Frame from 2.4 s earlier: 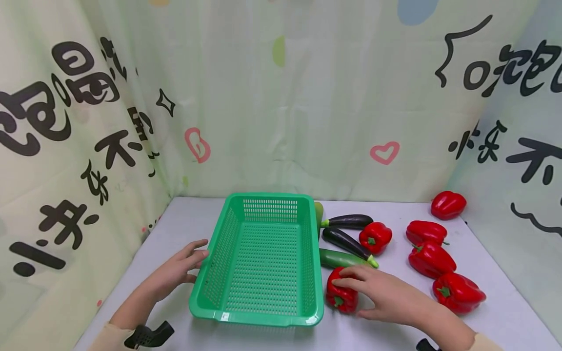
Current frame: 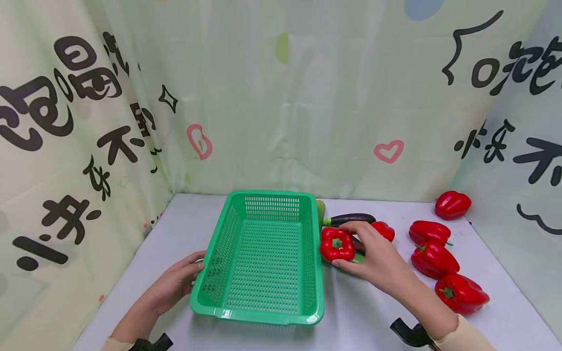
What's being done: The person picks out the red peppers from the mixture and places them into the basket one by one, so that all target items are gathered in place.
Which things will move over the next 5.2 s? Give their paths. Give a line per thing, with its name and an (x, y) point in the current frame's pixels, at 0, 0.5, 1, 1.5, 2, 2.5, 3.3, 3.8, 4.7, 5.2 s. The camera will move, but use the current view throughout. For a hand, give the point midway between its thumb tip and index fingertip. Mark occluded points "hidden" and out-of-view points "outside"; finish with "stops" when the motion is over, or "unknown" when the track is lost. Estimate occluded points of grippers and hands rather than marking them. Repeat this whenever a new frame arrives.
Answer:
red bell pepper: (337, 245) (315, 245) (291, 261) (282, 279) (286, 288) stops
right hand: (343, 245) (321, 245) (297, 259) (286, 274) (292, 283) (289, 280) (301, 275) (322, 275) (373, 284) (403, 287)

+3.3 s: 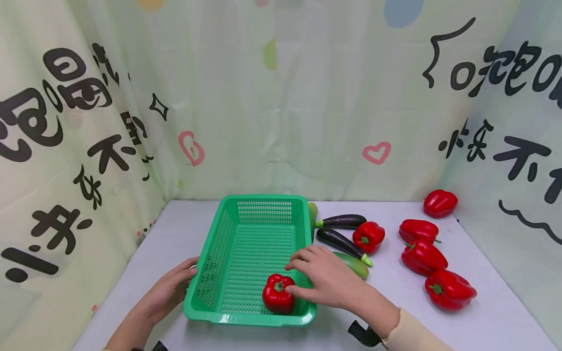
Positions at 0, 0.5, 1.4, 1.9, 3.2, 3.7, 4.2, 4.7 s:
red bell pepper: (450, 290) (450, 290) (450, 290) (450, 290) (443, 286) (443, 284) (441, 284) (433, 281)
right hand: (294, 276) (314, 275) (365, 283) (394, 285) (442, 286) (443, 284) (444, 285) (439, 283)

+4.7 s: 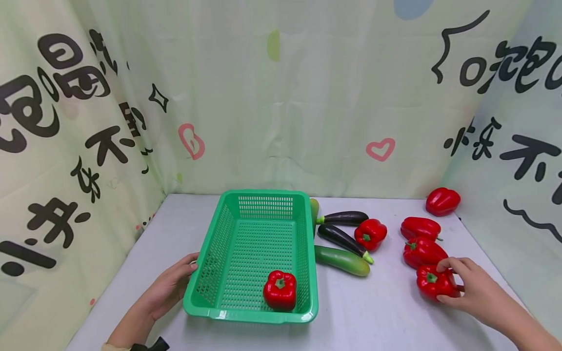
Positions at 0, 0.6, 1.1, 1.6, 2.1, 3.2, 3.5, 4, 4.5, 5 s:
red bell pepper: (436, 282) (422, 271) (406, 264) (388, 257) (367, 250) (300, 247) (281, 256) (263, 262) (249, 265) (241, 267)
right hand: (441, 283) (429, 266) (414, 261) (397, 253) (376, 248) (312, 244) (293, 252) (275, 258) (258, 261) (253, 262)

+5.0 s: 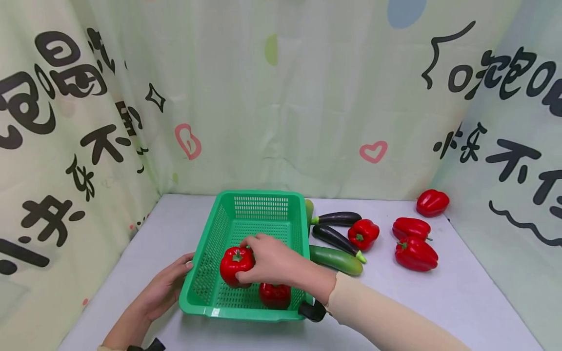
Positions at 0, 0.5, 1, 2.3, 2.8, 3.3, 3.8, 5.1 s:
red bell pepper: (237, 266) (233, 275) (229, 280) (231, 286) stops
red bell pepper: (364, 234) (364, 234) (364, 234) (364, 234) (364, 234) (364, 234) (360, 234) (373, 226)
right hand: (249, 261) (243, 269) (240, 277) (257, 273) (289, 257) (330, 244) (355, 240) (374, 227)

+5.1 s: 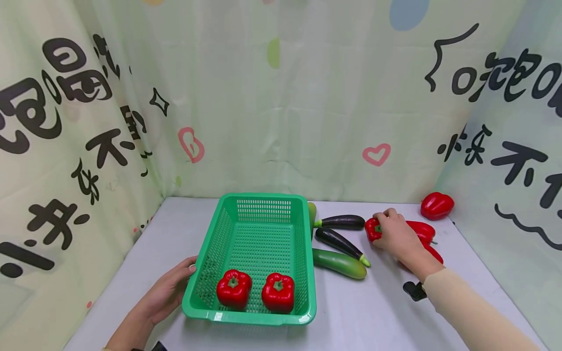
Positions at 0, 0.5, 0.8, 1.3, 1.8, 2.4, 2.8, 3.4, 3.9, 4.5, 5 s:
red bell pepper: (377, 229) (377, 230) (373, 228) (364, 227) (352, 224) (322, 218) (302, 221) (283, 237) (279, 244) (281, 248) (281, 250)
right hand: (378, 231) (379, 229) (376, 227) (368, 224) (356, 221) (328, 215) (308, 216) (287, 229) (281, 236) (283, 241) (282, 240)

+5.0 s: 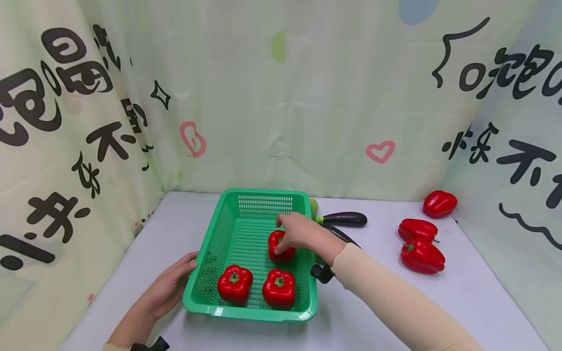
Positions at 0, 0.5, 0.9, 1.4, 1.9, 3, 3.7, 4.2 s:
red bell pepper: (423, 255) (423, 255) (423, 255) (423, 255) (423, 255) (419, 256) (418, 257) (405, 254)
right hand: (284, 237) (290, 229) (304, 224) (334, 229) (371, 242) (422, 248) (418, 251) (408, 248)

